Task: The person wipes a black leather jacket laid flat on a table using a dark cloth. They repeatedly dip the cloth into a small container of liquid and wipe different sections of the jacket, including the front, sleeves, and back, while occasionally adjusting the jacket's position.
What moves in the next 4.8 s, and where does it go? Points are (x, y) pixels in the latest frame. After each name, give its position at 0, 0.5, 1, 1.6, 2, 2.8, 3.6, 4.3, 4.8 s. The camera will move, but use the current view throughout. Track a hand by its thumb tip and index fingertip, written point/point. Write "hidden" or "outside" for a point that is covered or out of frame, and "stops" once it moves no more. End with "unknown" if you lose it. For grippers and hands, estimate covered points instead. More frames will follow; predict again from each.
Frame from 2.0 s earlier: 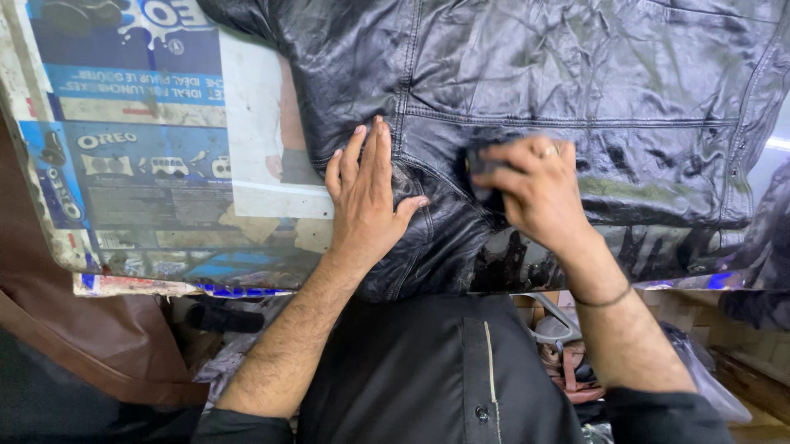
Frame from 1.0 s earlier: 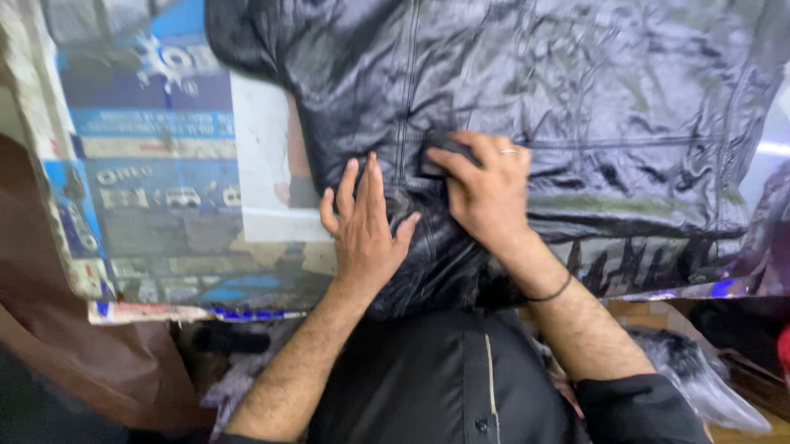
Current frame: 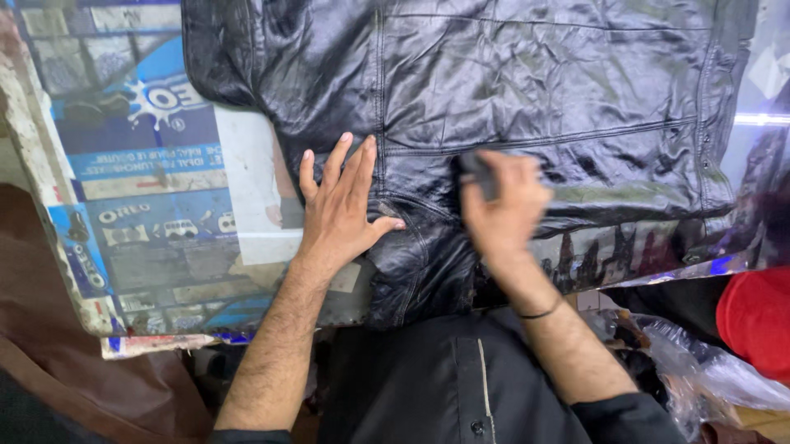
black leather jacket: (500, 86) (496, 82) (499, 81) (517, 90) (519, 101) (533, 101) (497, 110) stops
small black wiping cloth pad: (475, 175) (561, 156) (440, 180) (623, 164) (594, 178) (623, 215) (509, 245) (471, 204) (500, 244)
left hand: (399, 230)/(368, 144) (399, 233)/(364, 143) (400, 231)/(367, 141) (431, 193)/(421, 128) (504, 111)/(511, 80) (520, 175)/(531, 139) (446, 268)/(465, 252) (447, 269)/(460, 256) (448, 274)/(461, 260)
right hand: (461, 178)/(472, 156) (539, 179)/(531, 153) (471, 187)/(449, 180) (605, 189)/(603, 166) (581, 204)/(570, 185) (619, 230)/(648, 212) (523, 259)/(519, 250) (496, 216)/(474, 209) (514, 247)/(504, 233)

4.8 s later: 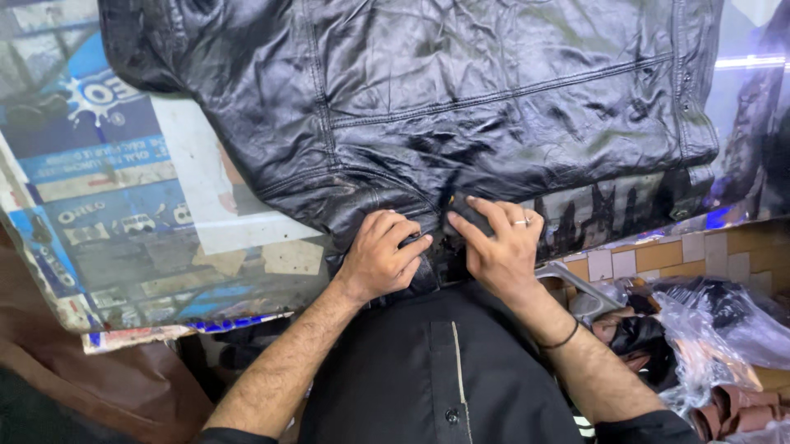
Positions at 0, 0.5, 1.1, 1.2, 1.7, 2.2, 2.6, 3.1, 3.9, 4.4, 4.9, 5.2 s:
black leather jacket: (438, 68) (441, 59) (435, 50) (434, 46) (444, 43) (478, 41) (501, 30) (431, 48) (392, 39) stops
small black wiping cloth pad: (465, 216) (433, 175) (378, 124) (412, 99) (592, 170) (647, 176) outside outside outside outside stops
left hand: (416, 254)/(427, 237) (419, 251)/(418, 226) (421, 249)/(413, 222) (420, 250)/(414, 223) (419, 250)/(414, 226) (416, 254)/(414, 235) (416, 253)/(412, 234) (348, 256)/(305, 251) (306, 275)/(267, 269) (240, 243)/(232, 232) (261, 242)/(251, 229) (263, 239)/(253, 226)
right hand: (483, 217)/(466, 203) (456, 184)/(435, 173) (409, 134)/(380, 126) (419, 145)/(393, 130) (559, 192)/(565, 173) (590, 200)/(595, 179) (696, 181)/(711, 159) (748, 151)/(785, 130) outside outside outside outside

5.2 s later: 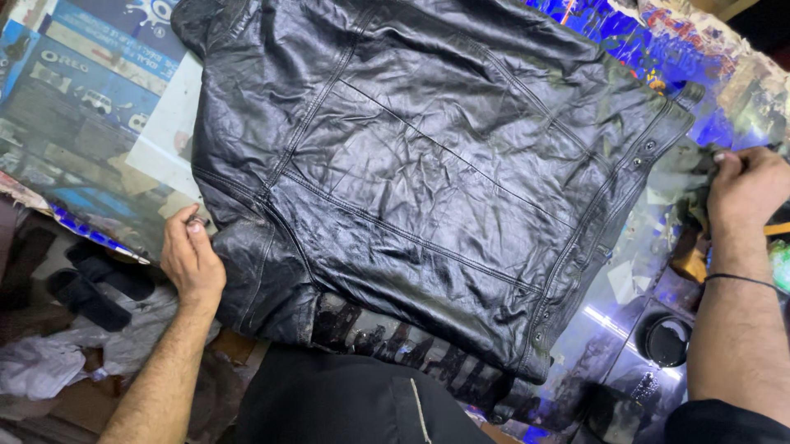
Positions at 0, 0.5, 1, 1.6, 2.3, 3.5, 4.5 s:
black leather jacket: (413, 166) (413, 166) (404, 163) (382, 144) (403, 151) (309, 121) (311, 115)
crumpled grey-green rag: (689, 179) (673, 176) (666, 145) stops
left hand: (195, 222)/(194, 208) (193, 219)/(192, 205) (214, 221)/(196, 199) (221, 244)/(182, 206) (117, 170)/(115, 152) (66, 72)/(49, 40) outside
right hand: (728, 166)/(730, 171) (701, 186)/(711, 168) (551, 296)/(590, 274) (540, 286)/(564, 274) (552, 292)/(557, 286) (537, 215)/(532, 220) (497, 212)/(489, 212)

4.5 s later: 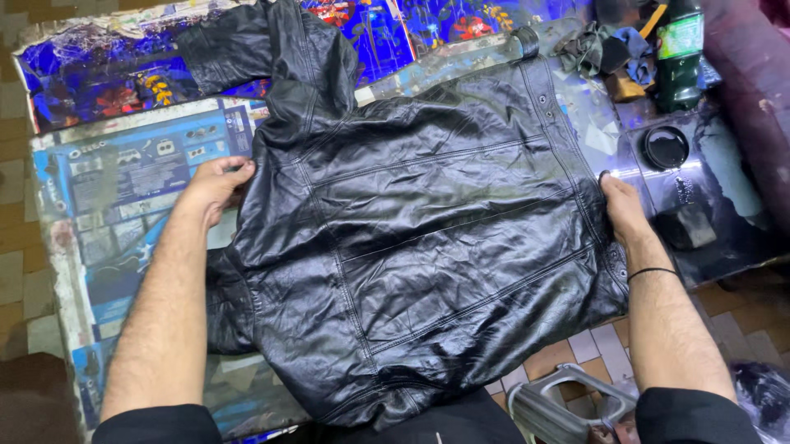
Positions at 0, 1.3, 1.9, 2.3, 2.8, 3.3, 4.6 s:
black leather jacket: (426, 228) (439, 221) (453, 211) (461, 223) (452, 220) (444, 232) (453, 236)
left hand: (258, 165)/(256, 161) (264, 208)/(253, 207) (258, 266)/(274, 236) (236, 283)/(255, 264) (268, 216)/(248, 215) (270, 248)/(255, 232) (297, 183)/(267, 154)
right hand: (600, 168)/(590, 172) (590, 172)/(598, 198) (594, 143)/(594, 165) (601, 138)/(591, 151) unknown

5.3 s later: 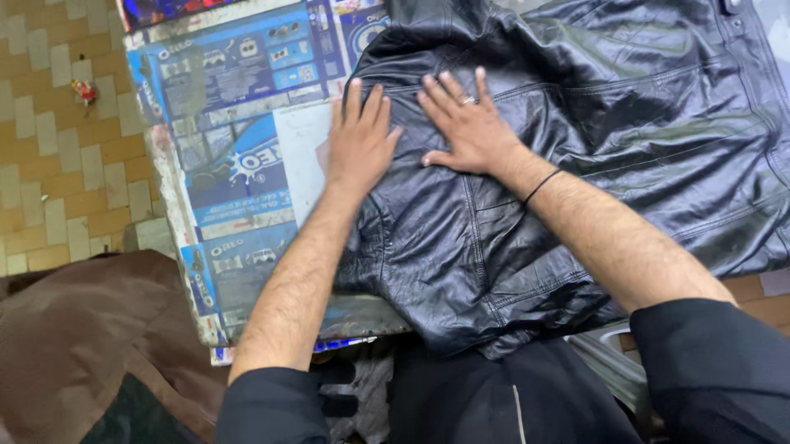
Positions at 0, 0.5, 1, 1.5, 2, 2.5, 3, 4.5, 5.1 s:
black leather jacket: (568, 173) (569, 170) (571, 182) (587, 181) (528, 188) (524, 169) (499, 186) (433, 174) (408, 177)
small black wiping cloth pad: hidden hidden hidden hidden outside outside outside (283, 146) (246, 116)
left hand: (400, 128)/(388, 96) (420, 209)/(406, 162) (407, 196)/(393, 157) (422, 161)/(404, 111) (407, 151)/(386, 105) (419, 163)/(393, 122) (415, 173)/(388, 132) (339, 184)/(280, 136) (341, 190)/(266, 139)
right hand: (419, 162)/(424, 89) (448, 259)/(443, 190) (432, 265)/(435, 196) (431, 181)/(436, 114) (543, 203)/(559, 145) outside outside (352, 137)/(340, 134) (315, 129)/(298, 124)

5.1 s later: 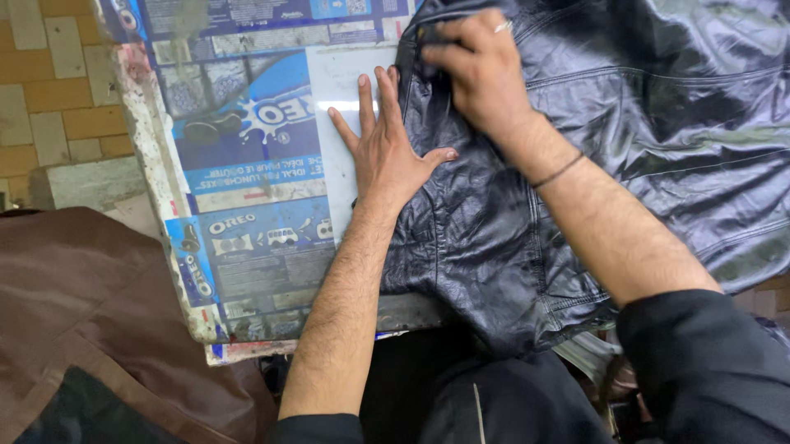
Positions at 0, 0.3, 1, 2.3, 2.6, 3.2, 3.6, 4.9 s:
black leather jacket: (599, 166) (605, 169) (616, 171) (620, 177) (615, 173) (624, 176) (636, 171) (656, 152)
small black wiping cloth pad: (432, 43) (493, 86) (496, 104) (478, 136) (436, 154) (530, 137) (496, 98) (553, 186)
left hand: (455, 157)/(376, 71) (453, 161)/(379, 71) (439, 205)/(391, 148) (433, 218)/(421, 197) (434, 217)/(422, 200) (440, 219)/(434, 199) (490, 227)/(425, 201) (506, 234)/(460, 206)
right hand: (452, 70)/(432, 58) (508, 101)/(491, 96) (508, 125)/(485, 113) (495, 154)/(469, 154) (471, 156)/(439, 164) (554, 129)/(522, 136) (494, 112)/(484, 112) (576, 140)/(556, 142)

